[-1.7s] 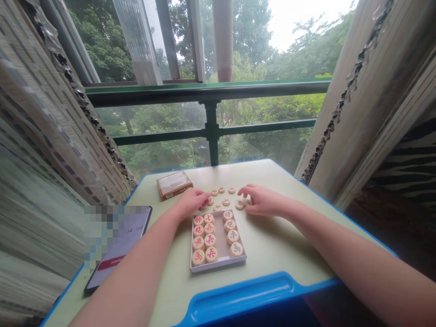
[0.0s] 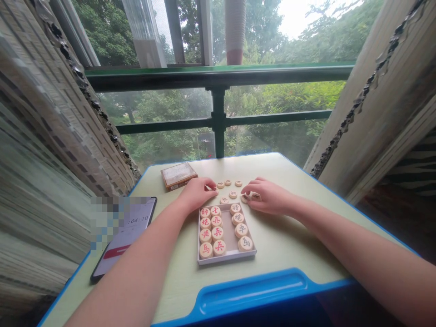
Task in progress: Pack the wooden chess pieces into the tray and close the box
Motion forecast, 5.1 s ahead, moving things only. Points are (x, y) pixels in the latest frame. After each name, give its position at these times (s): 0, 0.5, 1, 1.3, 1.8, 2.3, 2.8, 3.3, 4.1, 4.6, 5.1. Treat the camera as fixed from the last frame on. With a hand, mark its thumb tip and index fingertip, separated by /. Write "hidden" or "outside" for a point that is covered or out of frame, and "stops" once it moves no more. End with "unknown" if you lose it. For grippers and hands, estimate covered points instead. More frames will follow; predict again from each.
round wooden chess piece: (221, 185) (221, 185) (220, 185) (221, 189) (223, 196) (225, 205) (225, 207) (226, 212) stops
left hand: (219, 193)/(217, 189) (220, 197)/(219, 188) (222, 186)/(222, 183) (218, 180)/(217, 187) (207, 188)/(207, 186) (227, 214)/(233, 199) (226, 213)/(234, 198) (229, 215)/(234, 199) (224, 213)/(226, 213) (228, 213)/(227, 213) (231, 210)/(227, 205)
right hand: (250, 201)/(241, 196) (242, 195)/(239, 195) (245, 190)/(242, 191) (246, 191)/(242, 193) (245, 192)/(243, 193) (246, 192)/(243, 193) (245, 192)/(243, 193) (245, 192)/(244, 193) (246, 192)/(244, 195) (244, 194)/(242, 195) (245, 184)/(240, 185)

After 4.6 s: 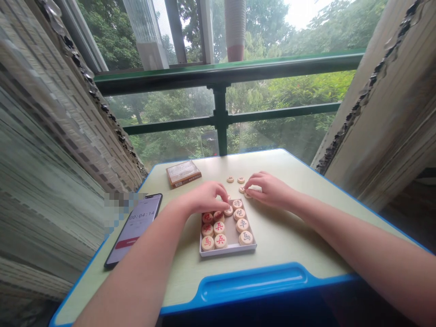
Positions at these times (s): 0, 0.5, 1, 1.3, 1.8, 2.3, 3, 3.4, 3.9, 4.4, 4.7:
round wooden chess piece: (240, 180) (246, 180) (253, 183) (252, 183) (236, 190) (229, 197) (225, 198) (237, 189) (229, 194) (227, 203) (227, 208)
left hand: (229, 209)/(229, 209) (232, 206)/(229, 201) (232, 210)/(232, 201) (232, 207)/(231, 200) (218, 185)/(216, 188) (223, 185)/(221, 191) (219, 180)/(219, 188) (221, 185)/(221, 191) (218, 176)/(218, 187) stops
right hand: (246, 190)/(244, 192) (247, 181)/(243, 182) (253, 181)/(252, 180) (252, 182)/(251, 182) (238, 194)/(235, 188) (231, 202)/(228, 198) (230, 197)/(227, 195) (233, 189)/(234, 188) (229, 195)/(229, 193) (228, 205)/(225, 200) (229, 209)/(225, 204)

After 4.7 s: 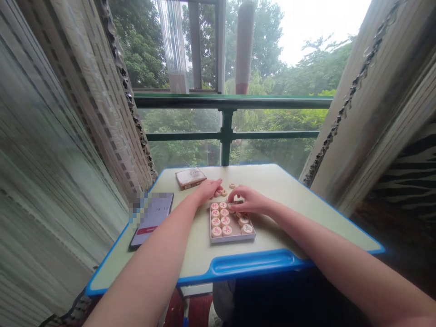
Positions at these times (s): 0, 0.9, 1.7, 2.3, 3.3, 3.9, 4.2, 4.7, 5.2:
round wooden chess piece: (231, 207) (231, 206) (230, 206) (231, 206) (231, 206) (230, 208) (230, 207) (231, 208) (234, 223)
right hand: (233, 207)/(229, 203) (233, 212)/(223, 203) (233, 208)/(227, 204) (257, 181)/(251, 182) (250, 188)/(244, 188) (231, 207)/(230, 204) (230, 205)/(229, 204) (230, 204)/(232, 208) (236, 218)/(242, 226)

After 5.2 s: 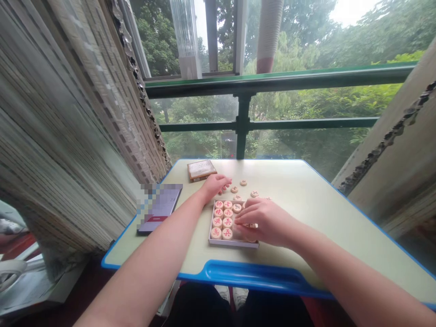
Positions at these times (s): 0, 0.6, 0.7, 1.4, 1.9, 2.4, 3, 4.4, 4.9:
round wooden chess piece: (238, 227) (238, 235) stops
round wooden chess piece: (254, 194) (254, 194) (254, 194) (254, 194) (254, 194) (254, 194) (250, 192) (246, 191) (237, 206)
left hand: (233, 179)/(232, 184) (233, 179)/(231, 183) (232, 179)/(230, 183) (232, 178)/(230, 183) (231, 179)/(229, 184) (232, 179)/(230, 184) (237, 185)/(235, 190) (245, 190)/(243, 192) (235, 191)/(239, 194)
right hand: (238, 225)/(244, 234) (238, 238)/(237, 244) (239, 237)/(240, 246) (242, 236)/(243, 245) (241, 235)/(236, 241) (238, 225)/(240, 235) (253, 191)/(247, 193) (249, 194)/(245, 186) (241, 205)/(236, 203)

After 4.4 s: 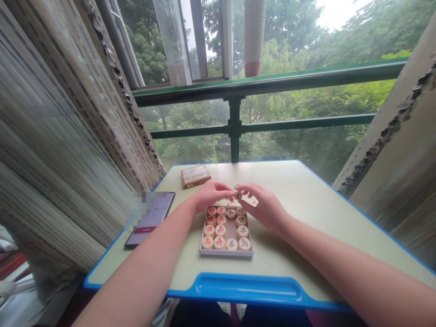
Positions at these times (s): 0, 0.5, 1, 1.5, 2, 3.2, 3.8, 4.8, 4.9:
round wooden chess piece: (238, 195) (230, 211) stops
round wooden chess piece: (225, 195) (225, 195) (225, 195) (225, 195) (220, 193) (232, 192) (231, 220) (229, 223) (229, 225)
left hand: (236, 194)/(236, 197) (227, 196)/(232, 199) (224, 188)/(227, 191) (224, 195)/(230, 191) (225, 194)/(222, 190) (233, 197)/(234, 186) (229, 184)/(230, 185) (218, 170)/(221, 178) (217, 170)/(221, 177)
right hand: (241, 199)/(237, 190) (234, 211)/(229, 208) (234, 211)/(229, 213) (242, 196)/(238, 198) (261, 189)/(252, 192) (237, 199)/(236, 192) (233, 221)/(232, 215) (234, 220)/(230, 222) (234, 220)/(230, 223)

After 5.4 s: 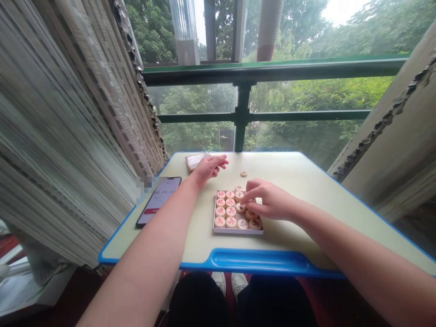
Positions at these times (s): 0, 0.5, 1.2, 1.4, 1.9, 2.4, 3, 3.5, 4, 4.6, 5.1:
round wooden chess piece: (261, 190) (261, 190) (261, 190) (262, 189) (261, 187) (250, 188) (241, 215) stops
left hand: (227, 155)/(229, 163) (226, 160)/(226, 168) (236, 176)/(236, 175) (242, 179)/(243, 178) (235, 175)/(234, 177) (235, 175)/(234, 178) (235, 176)/(233, 177) (233, 176)/(235, 177) (230, 178)/(235, 177) (234, 182)/(239, 182) (237, 184)/(240, 187)
right hand: (248, 203)/(241, 206) (243, 197)/(238, 195) (266, 184)/(263, 183) (264, 192)/(261, 190) (260, 188)/(259, 185) (251, 190)/(248, 184) (244, 220)/(241, 214) (246, 215)/(238, 213) (246, 214)/(242, 217) (266, 182)/(260, 179) (265, 188)/(257, 185)

